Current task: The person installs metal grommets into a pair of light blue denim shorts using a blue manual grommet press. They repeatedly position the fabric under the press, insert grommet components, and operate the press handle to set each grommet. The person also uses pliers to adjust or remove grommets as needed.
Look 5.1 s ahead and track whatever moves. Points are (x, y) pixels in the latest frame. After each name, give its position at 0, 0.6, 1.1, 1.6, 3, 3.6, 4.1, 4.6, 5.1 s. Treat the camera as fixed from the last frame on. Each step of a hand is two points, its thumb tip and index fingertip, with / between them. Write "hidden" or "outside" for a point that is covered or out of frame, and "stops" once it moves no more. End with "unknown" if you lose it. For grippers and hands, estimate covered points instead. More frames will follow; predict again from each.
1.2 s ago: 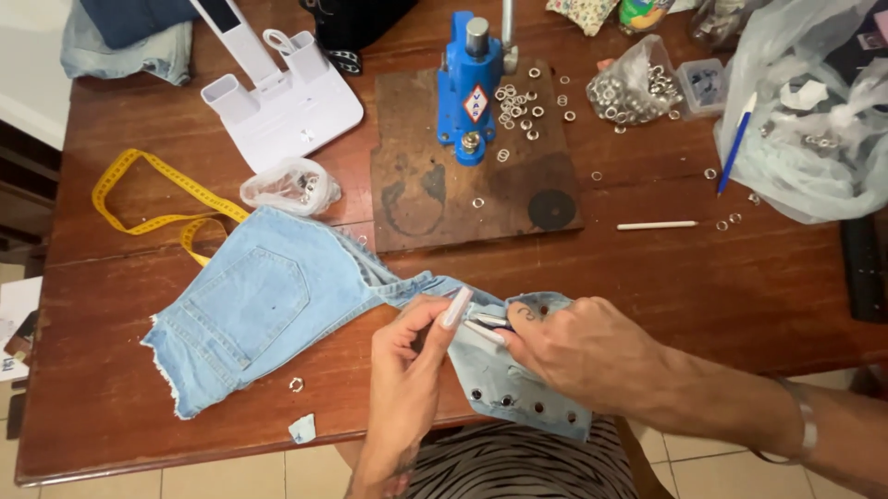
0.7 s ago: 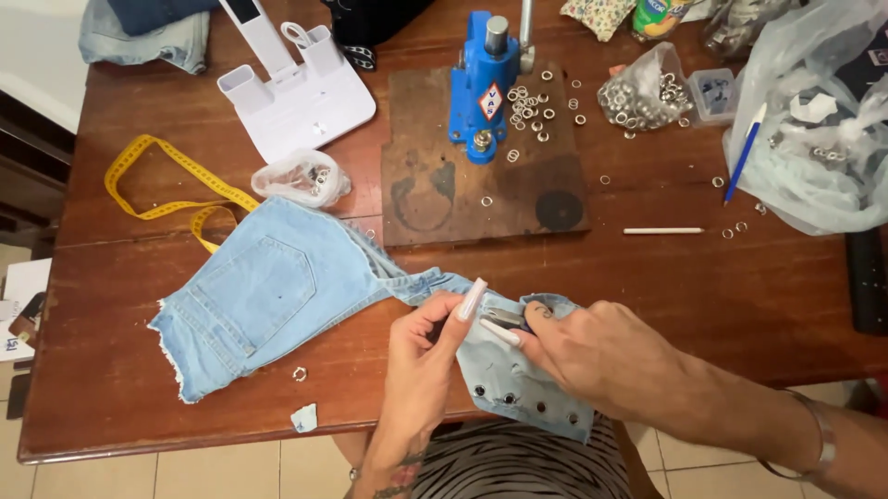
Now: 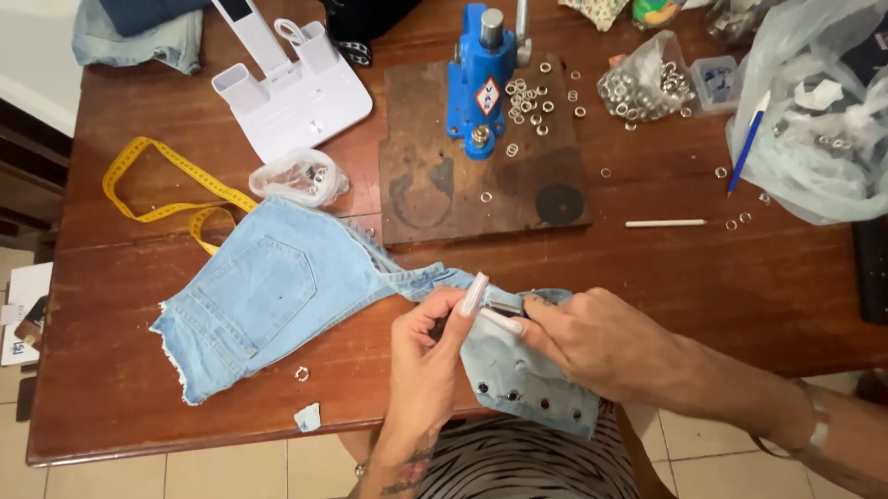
light blue denim shorts: (366, 277) (365, 277) (361, 285) (356, 284) (352, 292) (354, 287) (355, 287) (354, 294) (362, 295)
small purple-handled pliers: (512, 310) (522, 311) (519, 312) (531, 308) (542, 299) (549, 298) (549, 308) stops
left hand: (474, 300)/(493, 304) (482, 298)/(503, 306) (481, 301)/(499, 314) (480, 292)/(496, 311) (498, 294)/(511, 313) (506, 295)/(511, 325) (507, 300)/(513, 324) (514, 302)/(520, 326) (519, 305)/(522, 329)
right hand: (517, 334)/(537, 331) (527, 333)/(557, 312) (525, 327)/(559, 313) (538, 326)/(572, 301) (564, 306)/(583, 276) (564, 316)/(597, 288) (562, 312)/(604, 296) (560, 328)/(596, 299) (566, 326)/(589, 293)

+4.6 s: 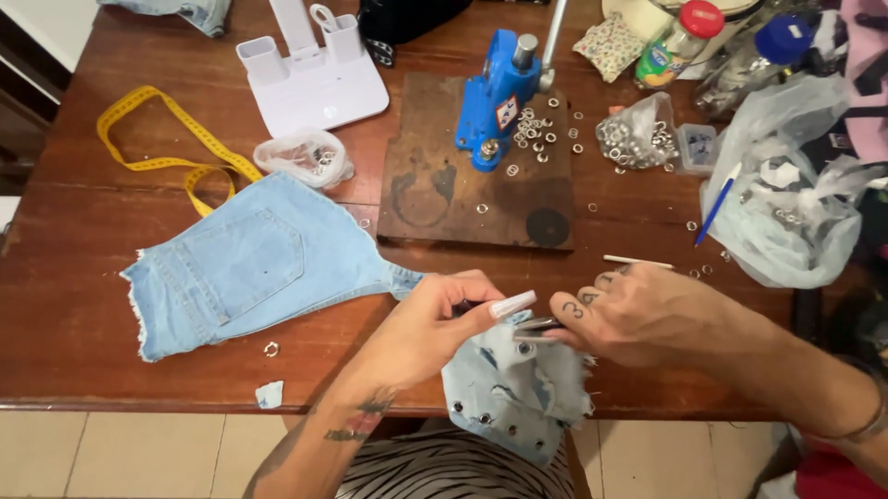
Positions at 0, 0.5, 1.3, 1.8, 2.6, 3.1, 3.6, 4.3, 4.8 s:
light blue denim shorts: (364, 269) (370, 271) (375, 269) (373, 270) (375, 278) (375, 279) (372, 276) (372, 279) (334, 256)
small purple-handled pliers: (541, 324) (543, 321) (537, 341) (513, 319) (509, 309) (508, 307) (554, 230) (557, 255) (601, 282)
left hand: (515, 302)/(515, 327) (518, 305)/(516, 330) (491, 282)/(505, 295) (486, 288)/(500, 296) (488, 291)/(505, 301) (487, 285)/(505, 310) (523, 282)/(528, 297) (459, 296)/(454, 303) (350, 283)/(366, 310)
right hand: (547, 337)/(584, 316) (552, 337)/(578, 309) (533, 365)/(546, 341) (512, 338)/(530, 316) (507, 328)/(524, 323) (509, 323)/(524, 332) (535, 234)/(557, 241) (555, 253)/(557, 262) (590, 214)/(618, 209)

